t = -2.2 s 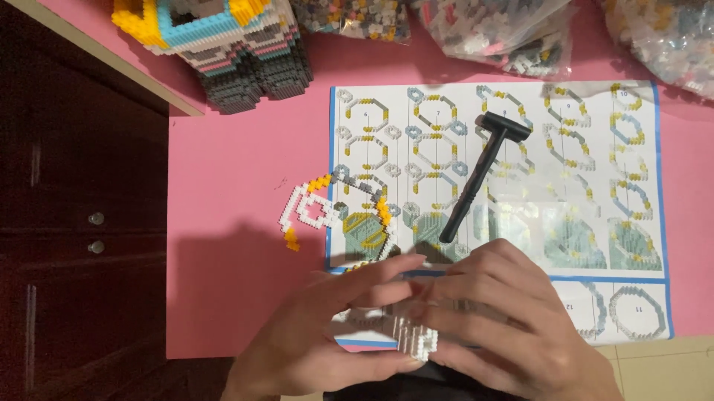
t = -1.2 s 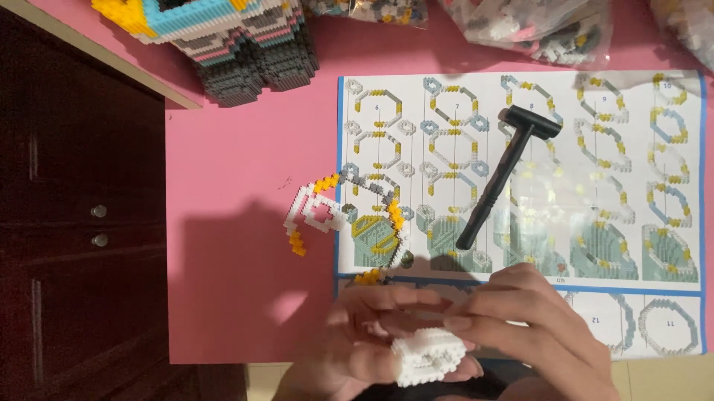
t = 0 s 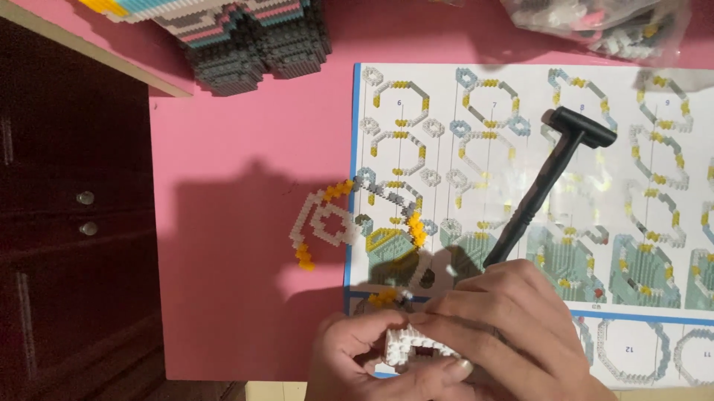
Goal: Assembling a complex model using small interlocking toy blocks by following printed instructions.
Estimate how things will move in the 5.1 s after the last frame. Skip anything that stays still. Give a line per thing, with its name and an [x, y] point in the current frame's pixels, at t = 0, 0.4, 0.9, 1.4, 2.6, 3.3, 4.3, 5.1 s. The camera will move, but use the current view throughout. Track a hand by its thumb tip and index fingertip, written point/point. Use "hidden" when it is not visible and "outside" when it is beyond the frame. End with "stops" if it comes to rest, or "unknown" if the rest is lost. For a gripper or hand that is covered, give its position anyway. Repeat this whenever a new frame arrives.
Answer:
white hollow block assembly: [419, 350] [423, 343] [434, 340] [442, 360] [461, 341] [391, 262] stops
left hand: [446, 352]/[445, 320] [456, 353]/[459, 329] [474, 362]/[481, 341] [434, 327]/[466, 351] [482, 385]/[493, 387] [227, 327]/[285, 296] [269, 307]/[291, 289] [262, 286]/[255, 257]
right hand: [426, 366]/[415, 316] [444, 361]/[430, 314] [464, 381]/[441, 323] outside/[450, 348] [477, 400]/[495, 344] [377, 297]/[389, 229] [382, 293]/[414, 251] [403, 323]/[455, 251]

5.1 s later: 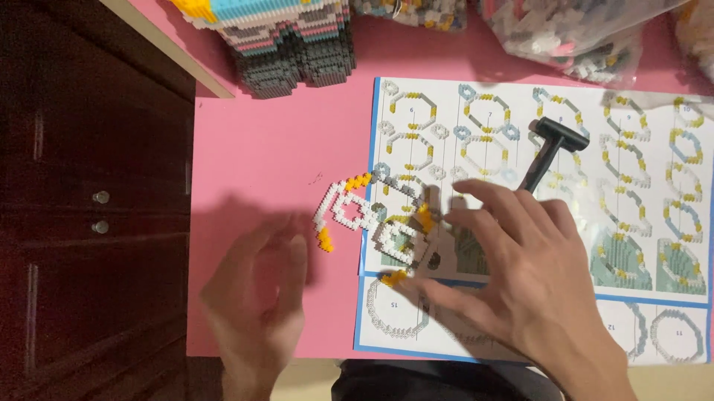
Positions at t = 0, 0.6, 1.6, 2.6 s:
left hand: [293, 243]/[287, 221] [413, 303]/[328, 187] [402, 281]/[338, 192] [411, 280]/[329, 188]
right hand: [412, 284]/[457, 221] [498, 294]/[548, 229] [531, 258]/[559, 219] [506, 285]/[553, 225]

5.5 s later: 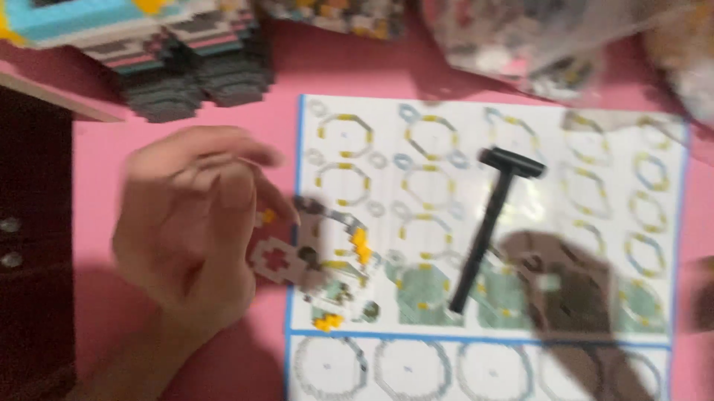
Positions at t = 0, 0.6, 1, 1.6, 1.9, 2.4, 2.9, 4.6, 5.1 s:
left hand: [232, 181]/[238, 152] outside outside outside outside outside outside unknown
right hand: [661, 297]/[672, 302] outside outside outside/[577, 394] outside/[580, 385] outside/[581, 397] outside outside unknown

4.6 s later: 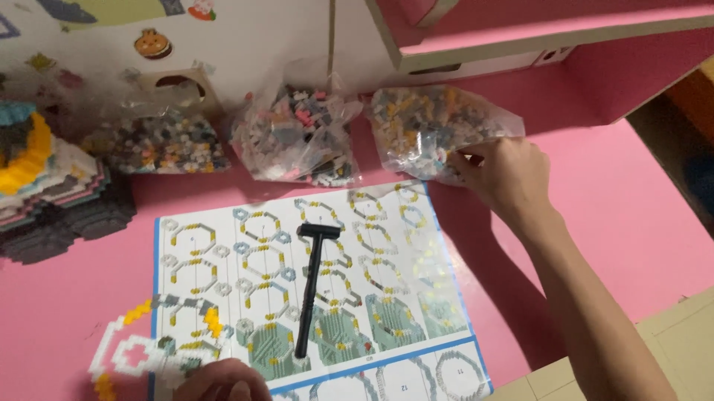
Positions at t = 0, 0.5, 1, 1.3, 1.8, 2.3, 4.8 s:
small yellow block: hidden hidden [432, 397] outside hidden hidden hidden

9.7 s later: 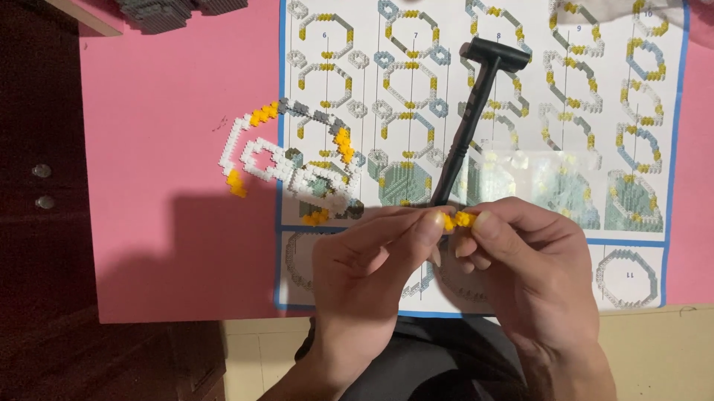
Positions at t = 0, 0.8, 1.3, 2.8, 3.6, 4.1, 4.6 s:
yellow block cluster: [465, 219] [466, 210] [467, 207] [453, 200] [457, 183] [443, 111] [422, 22]
small yellow block: [448, 223] [453, 214] [456, 211] [445, 205] [449, 192] hidden hidden
left hand: [434, 225]/[441, 212] [437, 217]/[445, 207] [442, 214]/[451, 202] [435, 207]/[447, 198] [435, 202]/[455, 212] [431, 144]/[428, 119] [418, 37]/[425, 34]
right hand: [477, 214]/[464, 233] [480, 206]/[469, 238] [480, 204]/[470, 233] [467, 203]/[457, 214] [470, 190]/[471, 182] [466, 112]/[463, 104] [441, 34]/[442, 24]

